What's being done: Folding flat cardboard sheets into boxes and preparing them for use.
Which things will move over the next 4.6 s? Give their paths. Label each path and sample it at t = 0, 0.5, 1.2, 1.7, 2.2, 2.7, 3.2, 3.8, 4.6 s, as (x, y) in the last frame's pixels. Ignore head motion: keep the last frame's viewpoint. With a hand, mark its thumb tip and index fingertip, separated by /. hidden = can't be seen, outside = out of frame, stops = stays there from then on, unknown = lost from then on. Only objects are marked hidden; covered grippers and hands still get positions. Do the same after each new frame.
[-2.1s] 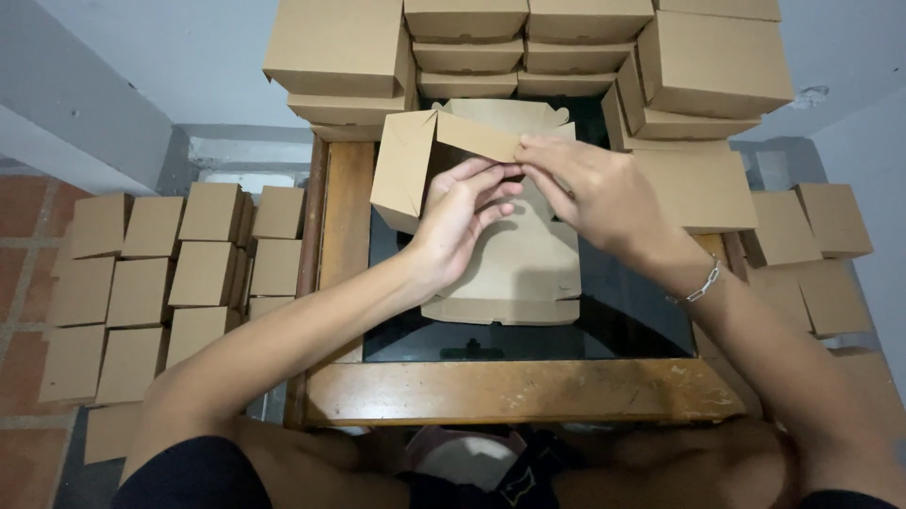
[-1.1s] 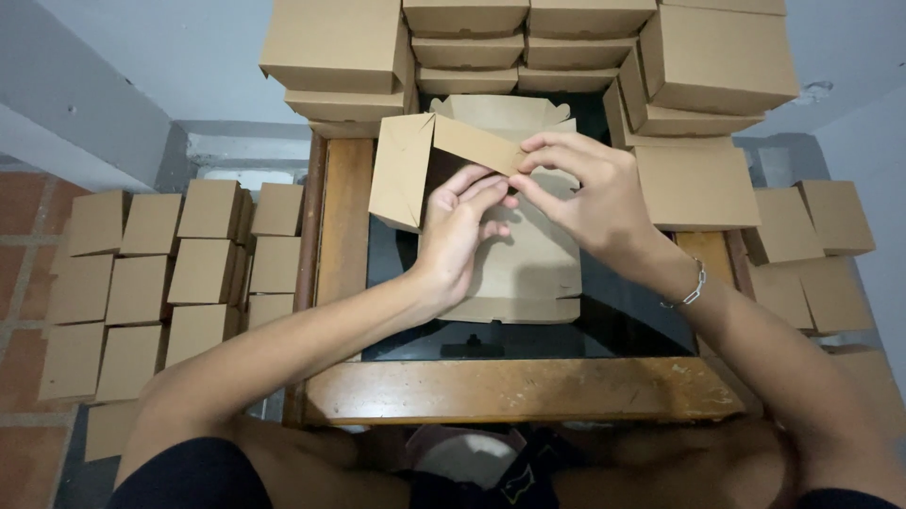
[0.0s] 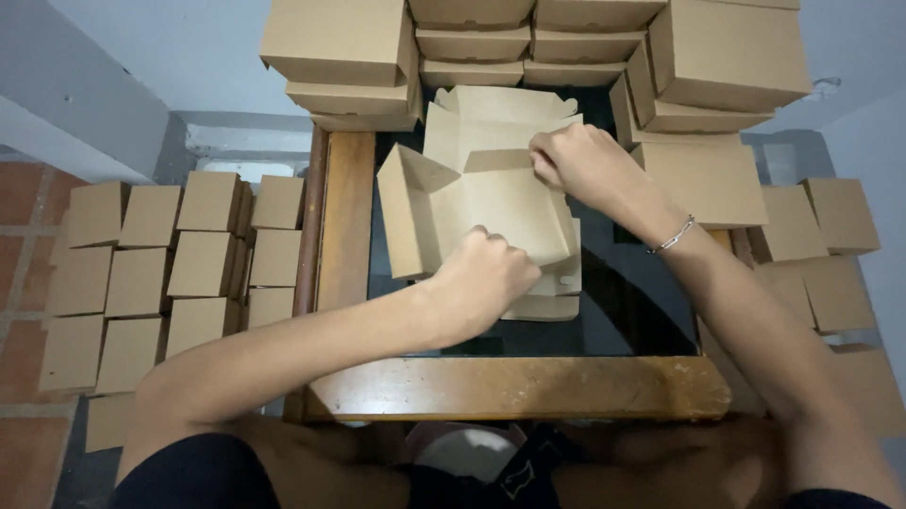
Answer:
brown cardboard clamshell box: (474, 212) (472, 192) (482, 196) (482, 196) (484, 197) (482, 196) (484, 197) (502, 221) (521, 210)
left hand: (502, 272)/(504, 285) (505, 258)/(513, 257) (517, 266)/(523, 270) (517, 267)/(522, 270) (520, 269)/(522, 273) (530, 277)/(528, 273) (525, 273)/(522, 277) (500, 317)/(551, 219) (478, 233)/(459, 120)
right hand: (537, 154)/(558, 171) (535, 154)/(536, 154) (536, 166)/(549, 181) (538, 167)/(551, 178) (535, 171)/(548, 183) (540, 167)/(549, 175) (542, 166)/(550, 180) (541, 175)/(551, 188) (571, 172)/(564, 161)

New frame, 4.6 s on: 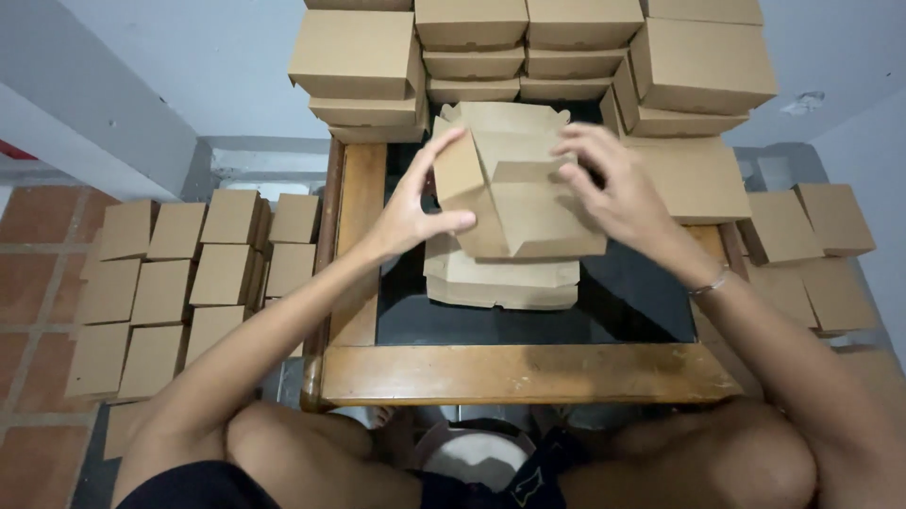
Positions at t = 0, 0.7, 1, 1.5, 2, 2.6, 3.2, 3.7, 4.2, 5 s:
brown cardboard clamshell box: (517, 202) (523, 181) (540, 195) (549, 208) (526, 211) (529, 201) (532, 203) (524, 226) (528, 233) (515, 169)
left hand: (478, 222)/(459, 123) (525, 247)/(482, 125) (532, 292)/(511, 149) (534, 300)/(519, 154) (532, 286)/(523, 180) (531, 260)/(513, 172) (543, 268)/(525, 178) (485, 167)/(481, 157) (494, 175)/(487, 160) (476, 213)/(448, 129)
right hand: (561, 166)/(554, 157) (529, 260)/(544, 174) (549, 289)/(544, 205) (596, 327)/(559, 140) (547, 323)/(537, 158) (568, 295)/(545, 132) (568, 296)/(541, 144) (548, 309)/(521, 161) (575, 302)/(516, 163) (536, 204)/(568, 115)

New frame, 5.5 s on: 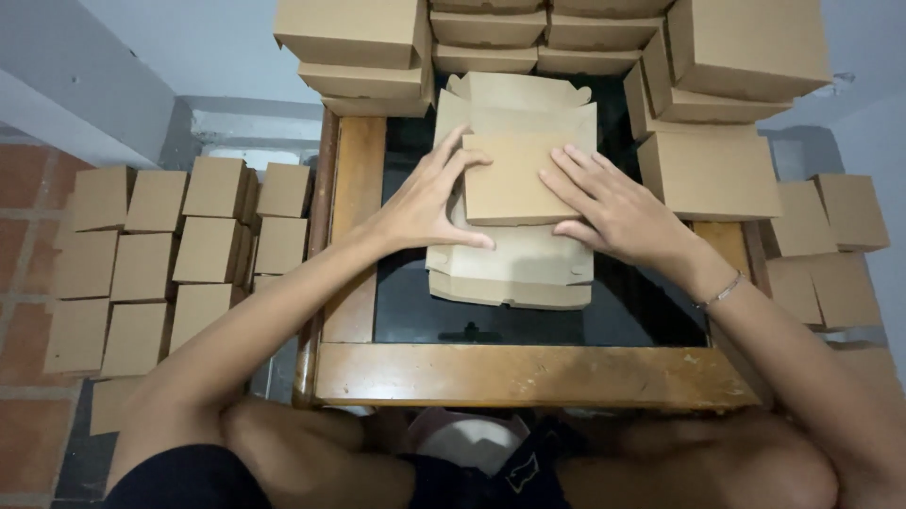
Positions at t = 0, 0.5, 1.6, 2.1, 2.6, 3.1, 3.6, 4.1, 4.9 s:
brown cardboard clamshell box: (518, 180) (522, 175) (665, 155) (724, 162) (737, 156) stops
flat die-cut cardboard sheet: (511, 238) (511, 238) (511, 238) (511, 238) (546, 196) (527, 198) (518, 207) stops
left hand: (494, 254)/(490, 162) (498, 238)/(480, 130) (642, 213)/(647, 136) (721, 216)/(715, 137) (577, 119)/(576, 93) (539, 133)/(533, 86) (506, 119)/(527, 93) (506, 122)/(509, 84) (497, 112)/(519, 92)
right hand: (550, 229)/(538, 170) (478, 230)/(459, 179) (733, 211)/(744, 188) (781, 201)/(801, 181) (715, 222)/(721, 210) (579, 426)/(562, 419) (537, 124)/(532, 95) (527, 119)/(528, 91) (546, 119)/(549, 83)

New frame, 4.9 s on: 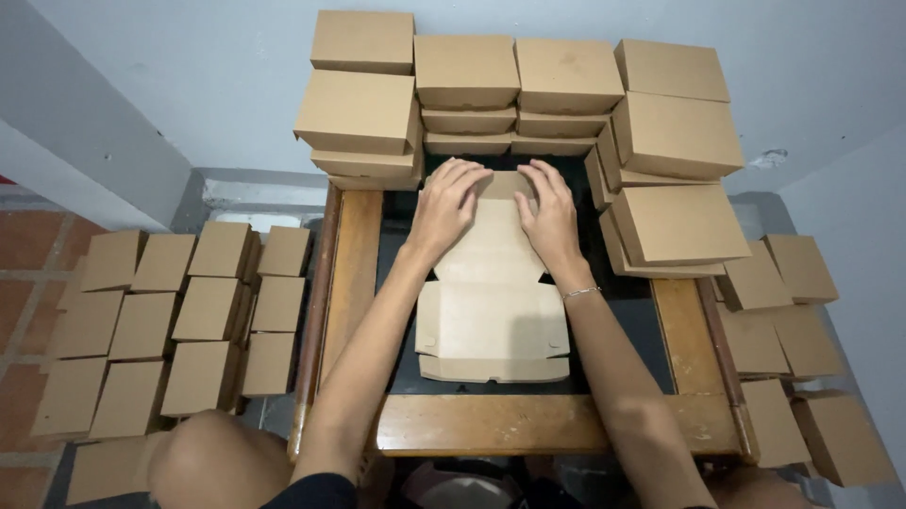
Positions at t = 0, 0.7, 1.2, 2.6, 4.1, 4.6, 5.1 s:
left hand: (476, 189)/(493, 173) (444, 205)/(464, 179) (438, 201)/(464, 208) (442, 200)/(472, 193) (468, 219)/(475, 205) (480, 220)/(475, 195) (481, 217)/(481, 193)
right hand: (518, 194)/(518, 166) (542, 198)/(527, 198) (523, 201)/(508, 208) (470, 245)/(463, 218) (506, 285)/(516, 244) (476, 312)/(477, 252) (470, 316)/(468, 262)

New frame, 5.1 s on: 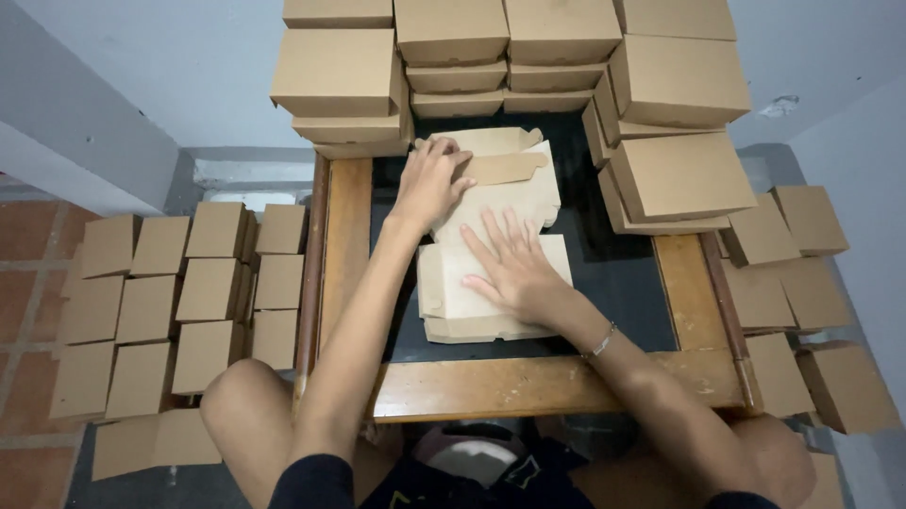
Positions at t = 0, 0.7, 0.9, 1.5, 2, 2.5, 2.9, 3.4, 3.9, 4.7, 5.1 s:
flat die-cut cardboard sheet: (491, 243) (492, 241) (492, 244) (494, 265) (494, 232) (474, 190) (462, 191) (481, 220) (485, 235) stops
left hand: (473, 181)/(471, 156) (490, 180)/(495, 163) (493, 197)/(501, 188) (500, 243)/(514, 204) (481, 185)/(500, 176) (434, 119)/(439, 107) (440, 122)/(459, 115) (480, 205)/(506, 170) (506, 231)/(504, 186) (437, 200)/(455, 150) (435, 201)/(459, 180)
right hand: (463, 283)/(459, 228) (458, 272)/(457, 228) (457, 275)/(458, 232) (488, 264)/(501, 269) (602, 230)/(582, 233) (526, 229)/(515, 198) (579, 189)/(570, 183) (503, 242)/(503, 232) (512, 229)/(509, 194) (473, 215)/(461, 189) (488, 217)/(473, 185)

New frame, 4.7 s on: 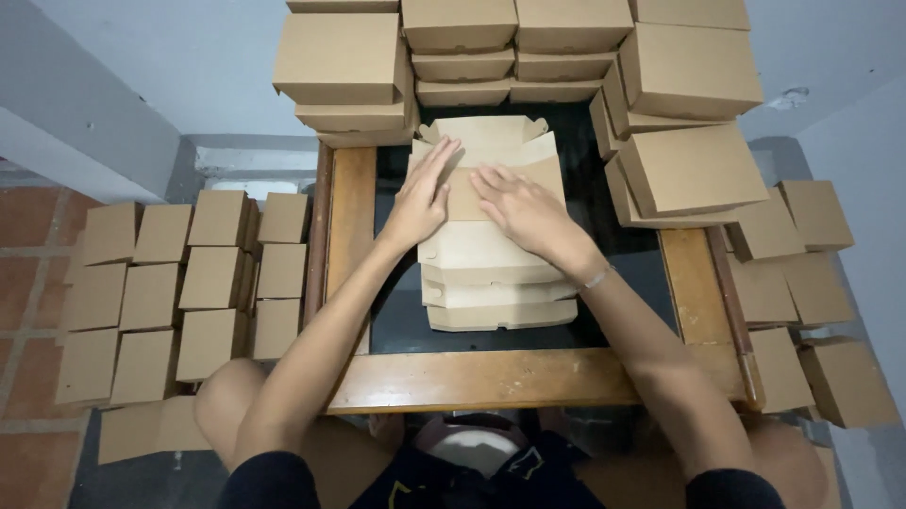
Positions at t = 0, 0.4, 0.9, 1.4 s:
left hand: (443, 188)/(461, 138) (441, 190)/(466, 169) (494, 230)/(486, 174) (509, 236)/(478, 173)
right hand: (480, 205)/(468, 177) (495, 207)/(480, 174) (516, 202)/(512, 167) (520, 211)/(508, 175)

